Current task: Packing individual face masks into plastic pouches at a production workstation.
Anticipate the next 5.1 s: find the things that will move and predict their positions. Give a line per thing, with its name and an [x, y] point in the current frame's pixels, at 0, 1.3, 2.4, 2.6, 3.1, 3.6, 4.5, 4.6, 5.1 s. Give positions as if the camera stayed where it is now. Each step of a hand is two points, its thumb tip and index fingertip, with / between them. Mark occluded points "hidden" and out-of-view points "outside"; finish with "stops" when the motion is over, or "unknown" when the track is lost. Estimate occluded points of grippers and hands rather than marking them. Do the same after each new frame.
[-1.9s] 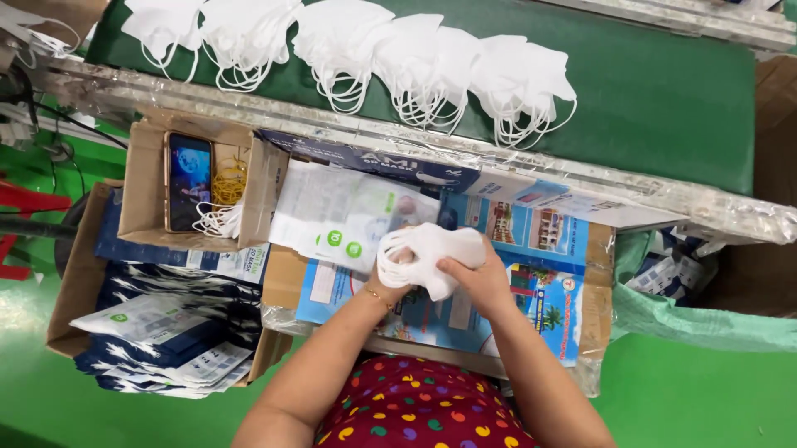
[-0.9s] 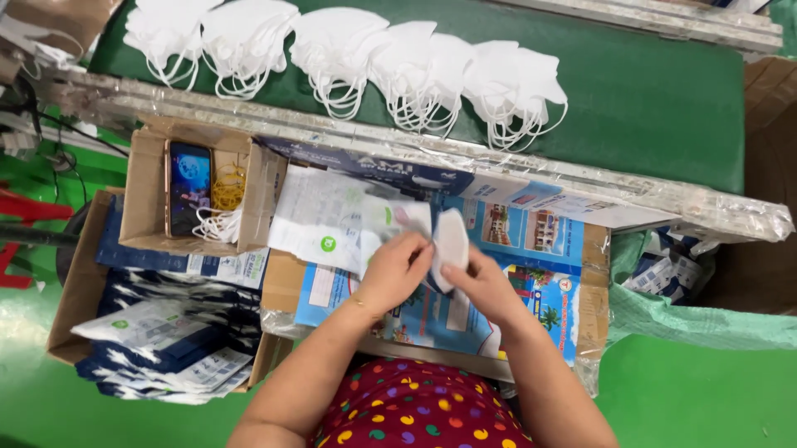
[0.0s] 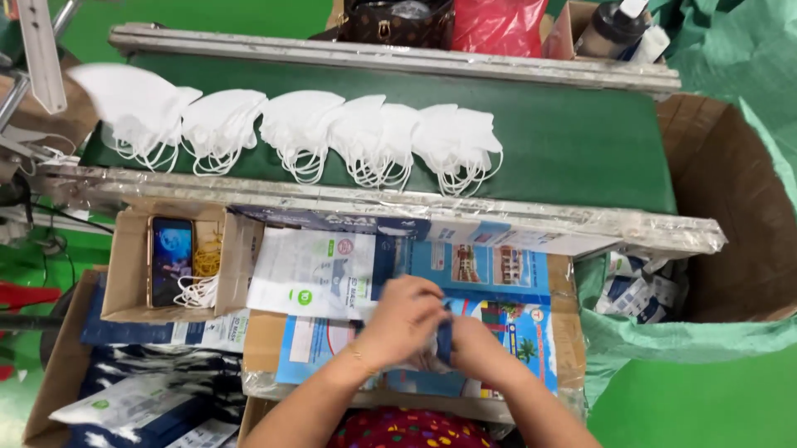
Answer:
stack of white masks: [455, 139] [490, 162] [581, 374] [477, 318] [411, 316] [428, 299] hidden hidden hidden
white and navy plastic pouch: [430, 342] [681, 160] hidden hidden hidden hidden hidden hidden hidden
white and navy plastic pouch: [324, 274] [324, 274] [324, 274] [313, 279] [359, 274] [364, 291] [393, 356] [390, 361] [379, 346]
left hand: [438, 308]/[431, 304] [464, 179]/[466, 158] [380, 297]/[372, 272] [376, 293]/[373, 276] [397, 299]/[390, 296] [406, 306]/[400, 298] [407, 306]/[399, 297] [409, 318]/[404, 310] [384, 324]/[374, 317]
right hand: [442, 344]/[435, 336] [529, 282]/[523, 260] [481, 325]/[477, 312] [484, 313]/[484, 305] [420, 330]/[422, 312] [424, 318]/[419, 307] [442, 310]/[439, 290] [436, 309]/[431, 298] [439, 314]/[438, 307]

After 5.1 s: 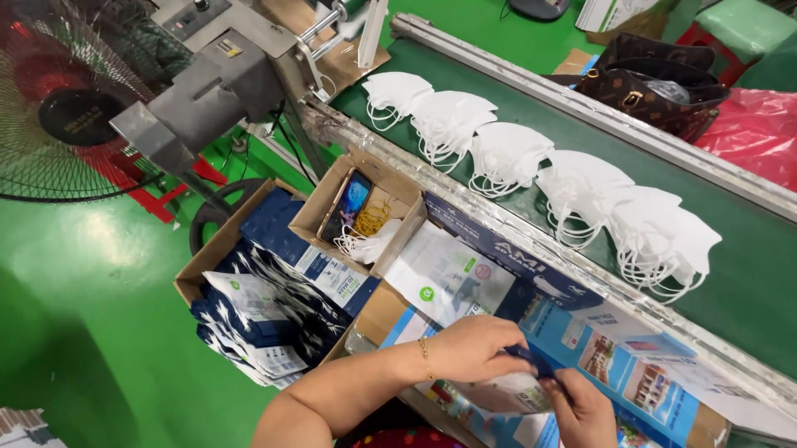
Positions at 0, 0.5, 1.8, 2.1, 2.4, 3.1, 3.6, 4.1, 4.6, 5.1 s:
stack of white masks: [661, 234] [661, 234] [661, 234] [666, 237] [630, 308] [555, 386] [555, 385] [559, 398] outside [600, 402]
single white mask: hidden hidden [572, 397] [569, 432] [685, 414] hidden hidden hidden hidden hidden
white and navy plastic pouch: [504, 386] [761, 369] hidden hidden hidden hidden hidden hidden hidden hidden
left hand: [526, 370]/[515, 357] [386, 128]/[363, 103] [619, 300]/[632, 269] [660, 266]/[678, 226] [593, 313]/[607, 302] [516, 350]/[543, 300] [525, 406]/[572, 342] [533, 398]/[579, 363] [496, 337]/[498, 313] [493, 315]/[491, 304]
right hand: [543, 389]/[543, 382] [702, 400]/[702, 377] [584, 407]/[578, 389] [584, 446]/[587, 432] [698, 412]/[702, 374] [573, 417]/[630, 416] [538, 406]/[603, 389] [522, 407]/[555, 380] [597, 427]/[598, 419] [586, 411]/[589, 403]

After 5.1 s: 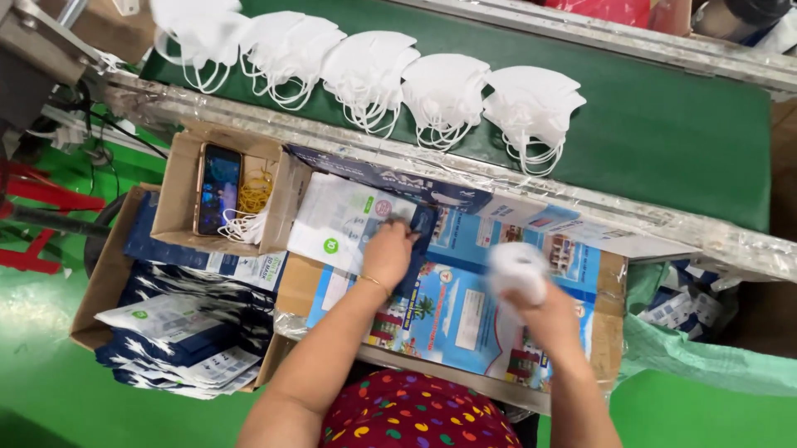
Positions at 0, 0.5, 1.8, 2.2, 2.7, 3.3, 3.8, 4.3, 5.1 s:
stack of white masks: [518, 276] [490, 276] hidden hidden hidden hidden hidden hidden hidden
stack of white masks: [533, 106] [533, 106] [533, 106] [533, 106] [533, 106] [527, 78] [482, 271] [477, 296] [496, 276]
white and navy plastic pouch: [361, 227] [432, 257] [459, 321] [498, 310] [487, 305] hidden hidden hidden hidden
left hand: [408, 235]/[404, 225] [453, 282]/[447, 281] [468, 293]/[465, 286] [494, 299]/[492, 288] [513, 256]/[509, 241] [522, 107]/[520, 95] [437, 272]/[440, 222] [454, 312]/[478, 271] [414, 244]/[409, 233]
right hand: [510, 289]/[512, 280] [476, 275]/[483, 267] [478, 298]/[474, 293] [496, 305]/[493, 293] [545, 290]/[543, 287] [567, 272]/[556, 256] [489, 286]/[503, 264] [467, 305]/[467, 286] [489, 303]/[491, 285]

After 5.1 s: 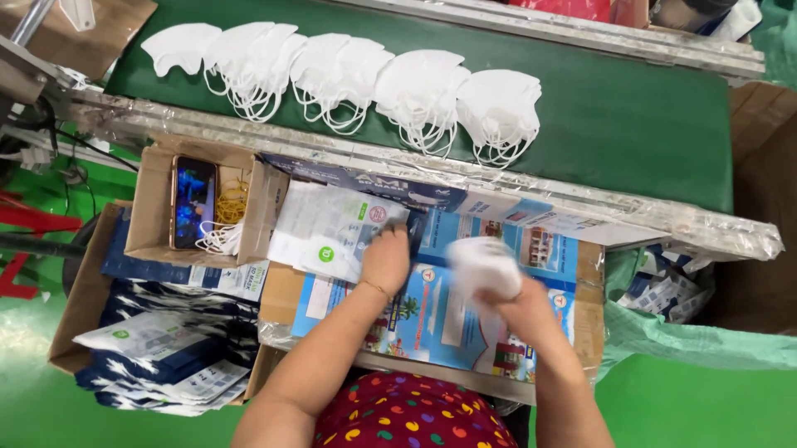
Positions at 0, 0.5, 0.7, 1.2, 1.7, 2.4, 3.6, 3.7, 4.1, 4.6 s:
stack of white masks: [486, 269] [468, 269] [460, 272] hidden hidden hidden hidden hidden hidden hidden
stack of white masks: [498, 107] [498, 107] [498, 107] [498, 107] [498, 107] [520, 96] [477, 281] [472, 292] [603, 389] [480, 288]
white and navy plastic pouch: [349, 233] [402, 242] [399, 249] [426, 283] [437, 327] [739, 143] stops
left hand: [404, 243]/[399, 232] [434, 273]/[428, 269] [442, 266]/[436, 263] [459, 279]/[456, 273] [459, 293]/[455, 285] [506, 122]/[514, 90] [459, 290]/[482, 249] [457, 287]/[480, 256] [398, 253]/[394, 231] [409, 243]/[399, 245]
right hand: [482, 297]/[482, 278] [462, 272]/[467, 262] [450, 296]/[447, 281] [461, 316]/[456, 302] [464, 295]/[462, 291] [541, 273]/[531, 259] [458, 304]/[470, 264] [454, 307]/[463, 271] [522, 323]/[505, 313] [480, 304]/[477, 289]

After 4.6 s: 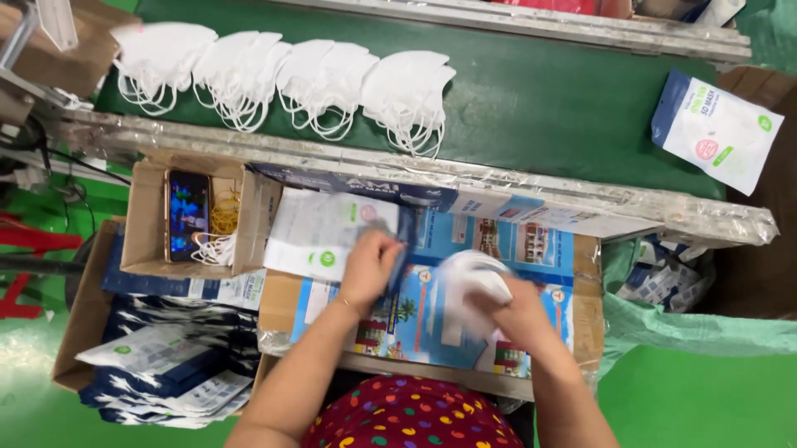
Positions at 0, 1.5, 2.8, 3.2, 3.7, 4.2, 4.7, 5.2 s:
stack of white masks: [406, 91] [406, 91] [504, 144] [456, 272] [458, 270] [580, 386] [496, 273] [445, 290]
white and navy plastic pouch: [345, 236] [447, 315] hidden hidden hidden hidden hidden hidden
white and navy plastic pouch: hidden [344, 235] [344, 235] [344, 235] [344, 235] [344, 235] [347, 235] [384, 246]
left hand: [401, 244]/[392, 246] [448, 290]/[442, 281] [479, 169]/[478, 143] [434, 288]/[425, 213] [448, 301]/[461, 248] [396, 260]/[392, 238] [401, 242]/[390, 241] [433, 268]/[423, 263]
right hand: [473, 302]/[470, 287] [467, 307]/[464, 279] [550, 266]/[559, 235] [470, 295]/[481, 260] [446, 301]/[466, 260] [496, 309]/[491, 290] [495, 300]/[489, 283] [457, 287]/[461, 262]

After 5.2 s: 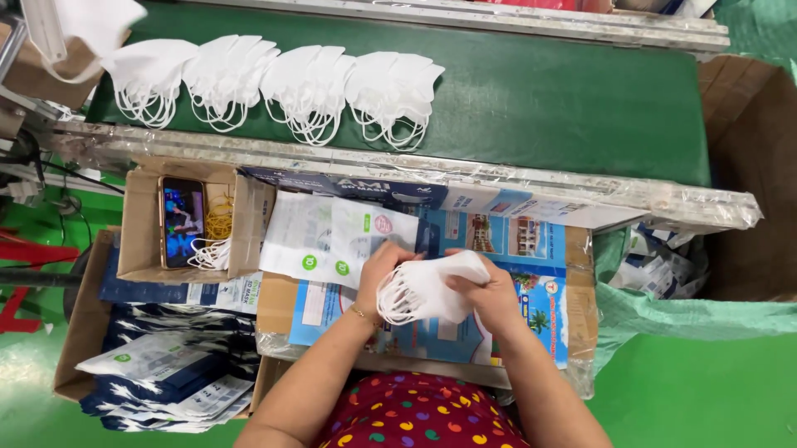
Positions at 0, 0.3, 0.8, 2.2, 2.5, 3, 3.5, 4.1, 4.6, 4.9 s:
stack of white masks: [436, 286] [443, 280] [459, 273] hidden hidden hidden hidden hidden hidden hidden
stack of white masks: [392, 87] [392, 87] [392, 87] [392, 87] [392, 87] [491, 83] [468, 263] [457, 285] [538, 336] [472, 268]
white and navy plastic pouch: [371, 244] [388, 244] [405, 259] [431, 327] [456, 298] [682, 140] stops
white and navy plastic pouch: [301, 236] [301, 236] [301, 236] [301, 236] [301, 236] [301, 236] [301, 236] [301, 236] [318, 243] [316, 239]
left hand: [423, 265]/[412, 261] [432, 279]/[419, 270] [445, 280]/[438, 272] [456, 294]/[451, 287] [458, 256]/[454, 243] [485, 113]/[476, 75] [427, 272]/[428, 208] [405, 276]/[411, 243] [380, 242]/[369, 233] [380, 241]/[368, 231]
right hand: [447, 282]/[450, 258] [451, 274]/[455, 260] [450, 288]/[451, 265] [464, 297]/[463, 291] [500, 281]/[497, 280] [517, 276]/[510, 260] [481, 278]/[486, 255] [465, 302]/[457, 280] [503, 290]/[498, 282] [484, 269]/[487, 261]

